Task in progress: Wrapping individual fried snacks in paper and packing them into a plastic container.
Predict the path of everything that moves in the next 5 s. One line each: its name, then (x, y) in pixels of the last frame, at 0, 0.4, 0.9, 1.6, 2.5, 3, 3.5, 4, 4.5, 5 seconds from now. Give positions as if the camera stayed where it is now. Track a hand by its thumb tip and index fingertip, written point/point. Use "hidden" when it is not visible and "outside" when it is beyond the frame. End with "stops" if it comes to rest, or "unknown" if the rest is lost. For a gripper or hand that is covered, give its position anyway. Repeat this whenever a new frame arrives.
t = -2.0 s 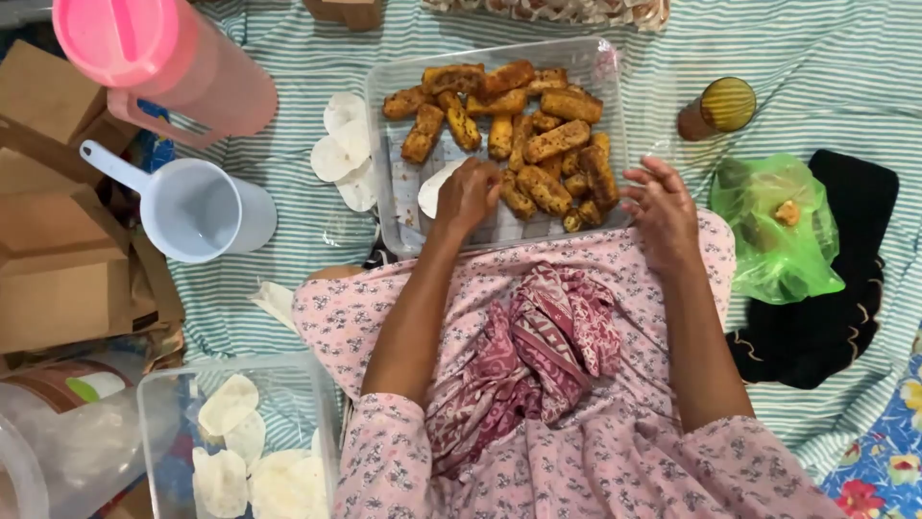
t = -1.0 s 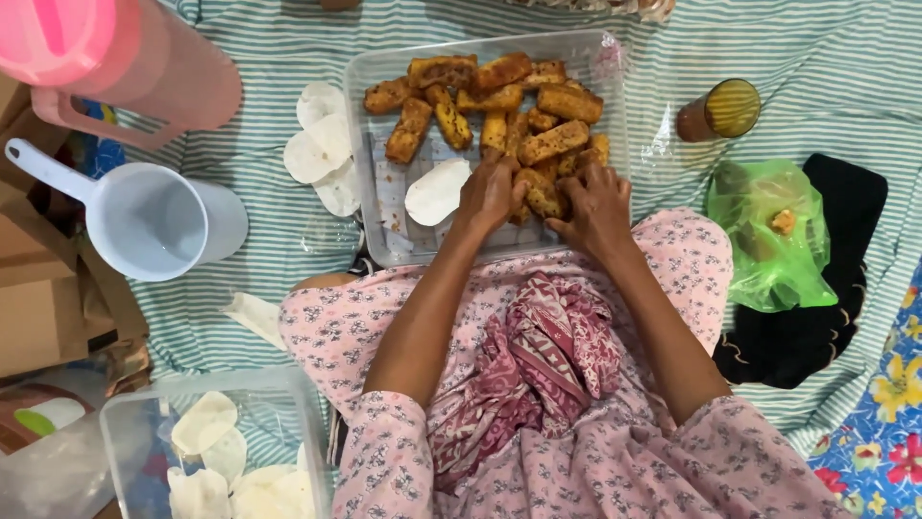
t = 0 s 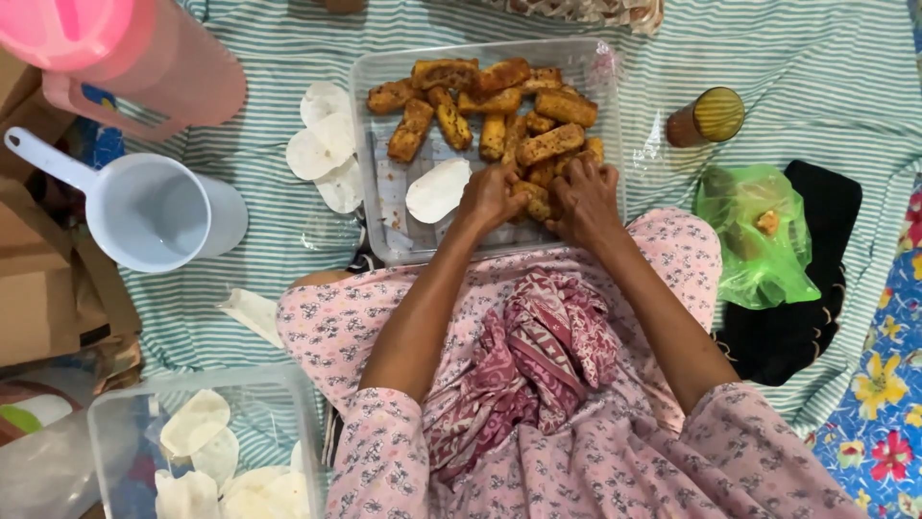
golden fried snack roll: (532, 199) (525, 200) (507, 188) (421, 186) (449, 176) (456, 178) (458, 183) stops
white oval paper liner: (438, 190) (438, 190) (438, 190) (438, 190) (438, 190) (467, 187) stops
left hand: (524, 200)/(514, 186) (526, 200)/(512, 189) (510, 190)/(495, 178) (424, 190)/(406, 181) (452, 197)/(435, 169) (455, 197)/(442, 171) (454, 199)/(445, 175) (455, 203)/(446, 176) (458, 205)/(448, 177) (463, 207)/(444, 173)
right hand: (551, 225)/(560, 189) (551, 223)/(555, 189) (539, 210)/(541, 175) (451, 170)/(442, 156) (487, 175)/(493, 167) (483, 175)/(497, 171) (483, 166)/(501, 172) (478, 169)/(494, 168) (476, 167)/(495, 169) (484, 163)/(494, 162)

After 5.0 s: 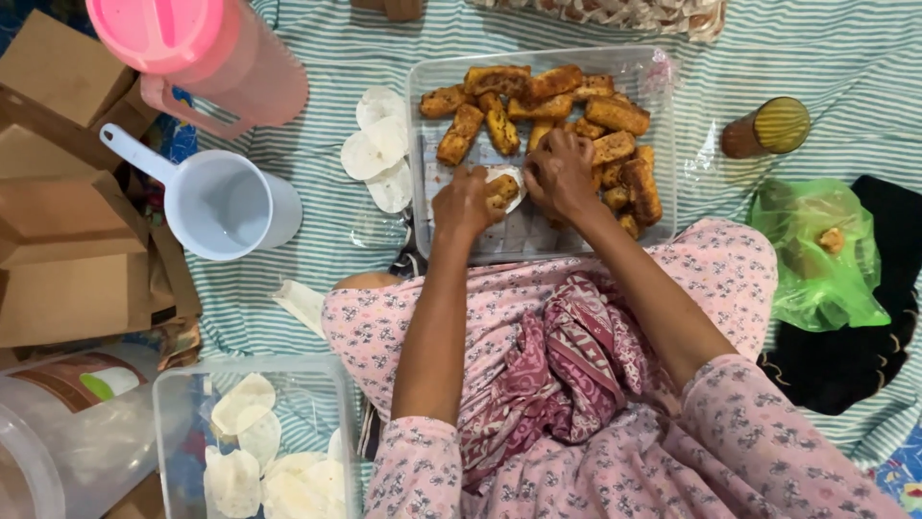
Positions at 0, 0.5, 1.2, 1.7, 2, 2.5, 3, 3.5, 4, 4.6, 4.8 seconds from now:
golden fried snack roll: (496, 193) (485, 197) (470, 203) stops
white oval paper liner: (506, 196) (485, 199) (460, 202) stops
small clear plastic bag: hidden hidden hidden hidden hidden (684, 166) (704, 136) (667, 170) (670, 189) (679, 212) (665, 215)
left hand: (500, 214)/(483, 180) (516, 178)/(509, 183) (500, 194)/(539, 144) (585, 249)/(592, 154) (532, 161)/(519, 124) (534, 198)/(536, 188) (550, 228)/(557, 220) (607, 239)/(600, 227) (596, 221)/(604, 222) (605, 231)/(620, 221) (607, 235)/(615, 225)
right hand: (524, 171)/(534, 170) (556, 197)/(557, 192) (504, 237)/(512, 150) (585, 166)/(524, 161) (589, 204)/(581, 170) (656, 194)/(682, 187) (697, 178)/(712, 166) (630, 223)/(643, 204) (688, 240)/(657, 177) (697, 209)/(669, 176) (681, 208)/(651, 176)

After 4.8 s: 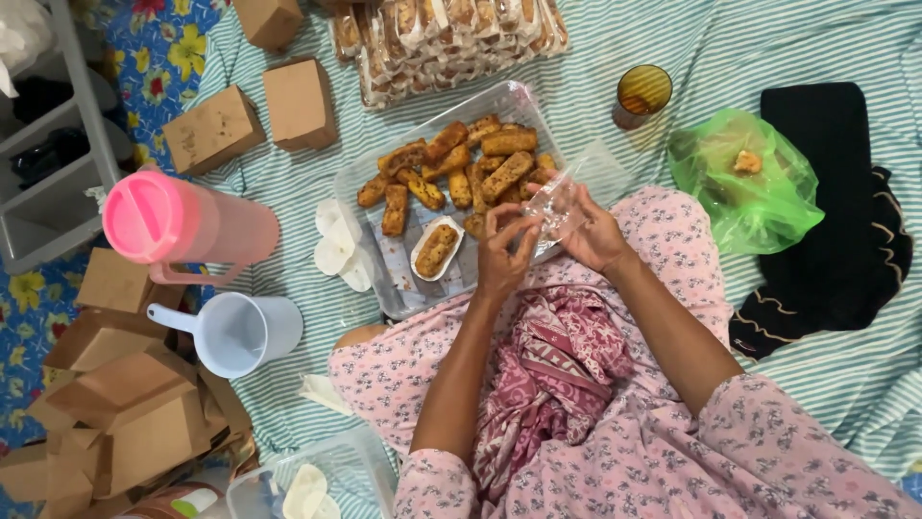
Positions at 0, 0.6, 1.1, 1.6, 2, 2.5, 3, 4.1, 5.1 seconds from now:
golden fried snack roll: (435, 249) (435, 249) (435, 249) (435, 249) (438, 242) (437, 239) (440, 240) (441, 239) (505, 261)
white oval paper liner: (436, 249) (436, 249) (436, 249) (436, 249) (442, 236) (444, 233) (447, 233) (448, 231) (518, 251)
left hand: (535, 229)/(537, 218) (538, 239)/(537, 229) (553, 249)/(555, 240) (516, 233)/(512, 217) (457, 257)/(415, 224) (450, 253)/(427, 228) (447, 255)/(432, 233) (452, 256)/(435, 236) (512, 284)/(498, 249)

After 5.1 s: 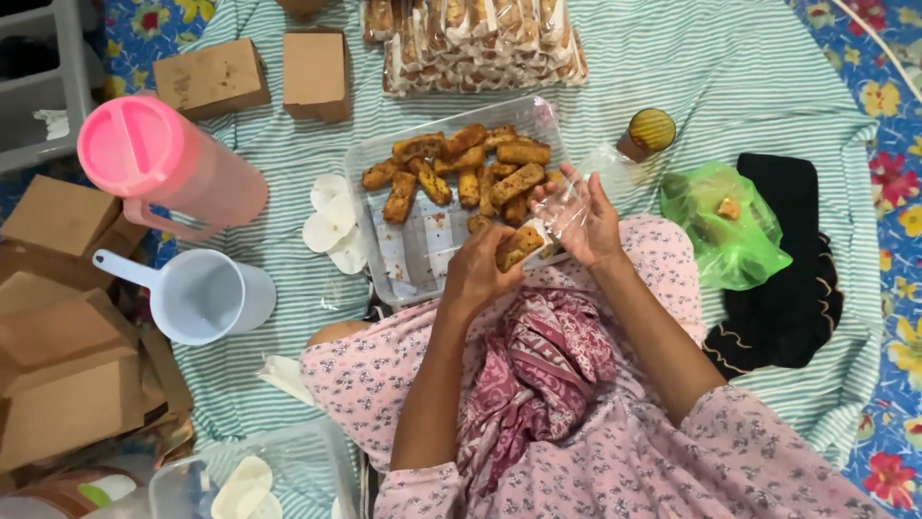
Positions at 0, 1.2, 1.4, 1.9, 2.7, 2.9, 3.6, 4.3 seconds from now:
golden fried snack roll: (520, 247) (527, 229) (529, 226) (535, 220) (550, 204) (550, 200) (549, 197) (543, 191)
white oval paper liner: (527, 242) (533, 224) (534, 221) (539, 215) (553, 200) (553, 196) (551, 192) (544, 188)
small clear plastic bag: (583, 192) (568, 182) (564, 186) (569, 185) (575, 183) (575, 177) (569, 174) (557, 178)
left hand: (523, 270)/(514, 234) (537, 246)/(516, 215) (536, 240)/(516, 212) (545, 245)/(520, 208) (546, 238)/(529, 212) (543, 236)/(526, 211) (540, 234)/(523, 213) (541, 231)/(519, 220)
right hand: (599, 171)/(565, 162) (575, 182)/(538, 173) (569, 188)/(536, 177) (571, 179)/(549, 169) (566, 182)/(548, 171) (569, 177)/(546, 170) (559, 178)/(553, 159) (537, 189)/(533, 183)

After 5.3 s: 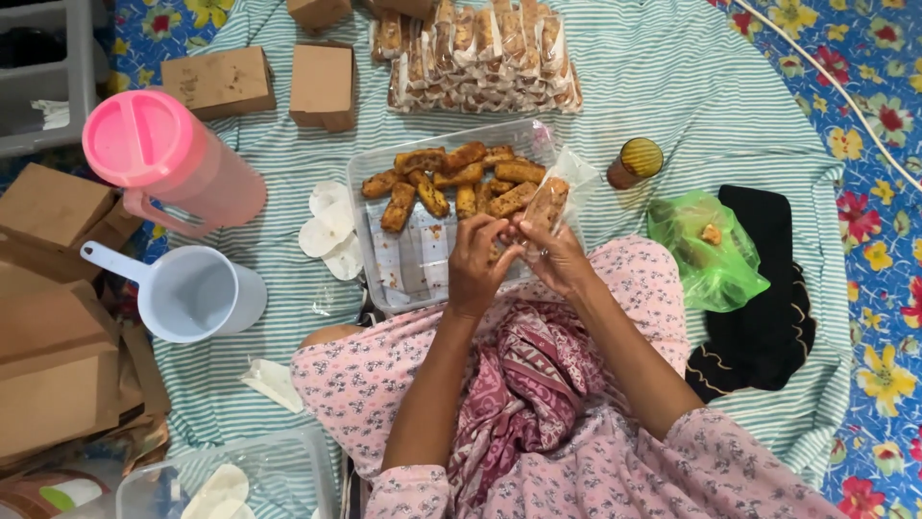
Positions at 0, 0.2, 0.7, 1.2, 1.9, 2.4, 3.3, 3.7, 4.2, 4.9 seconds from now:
golden fried snack roll: (545, 208) (543, 206) (540, 199) (528, 196) (539, 200) (536, 196) (546, 209) (534, 250) (531, 272) (518, 252)
white oval paper liner: (546, 205) (544, 203) (541, 196) (529, 194) (539, 195) (535, 191) (546, 203) (531, 243) (533, 259) (517, 238)
small clear plastic bag: (552, 200) (550, 199) (545, 191) (533, 187) (541, 194) (538, 194) (546, 212) (534, 250) (531, 270) (518, 249)
left hand: (520, 244)/(502, 222) (517, 241)/(502, 219) (513, 241)/(500, 221) (512, 237)/(503, 224) (521, 242)/(515, 227) (514, 237)/(505, 241) (534, 289)/(521, 251) (504, 229)/(492, 210) (517, 247)/(519, 250) (494, 227)/(499, 232)
right hand: (522, 228)/(524, 221) (517, 227)/(528, 217) (521, 220)/(522, 206) (571, 178)/(524, 175) (542, 183)/(530, 180) (522, 213)/(523, 200) (533, 228)/(537, 217) (544, 279)/(536, 264) (543, 305)/(527, 289) (542, 240)/(543, 235)

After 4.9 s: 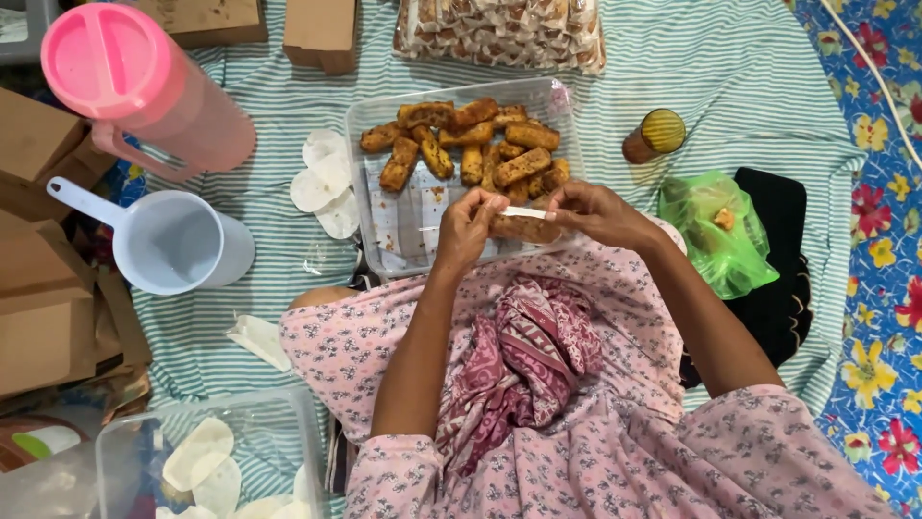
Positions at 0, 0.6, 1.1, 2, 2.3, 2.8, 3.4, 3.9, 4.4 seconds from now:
left hand: (502, 200)/(506, 205) (494, 196)/(499, 208) (494, 197)/(499, 209) (491, 195)/(494, 206) (494, 201)/(491, 210) (486, 207)/(499, 194) (524, 244)/(501, 188) (528, 248)/(513, 202) (528, 258)/(519, 210)
right hand: (551, 218)/(552, 213) (554, 219)/(560, 218) (549, 220)/(558, 215) (555, 220)/(562, 207) (559, 219)/(566, 206) (559, 219)/(569, 204) (572, 221)/(581, 203) stops

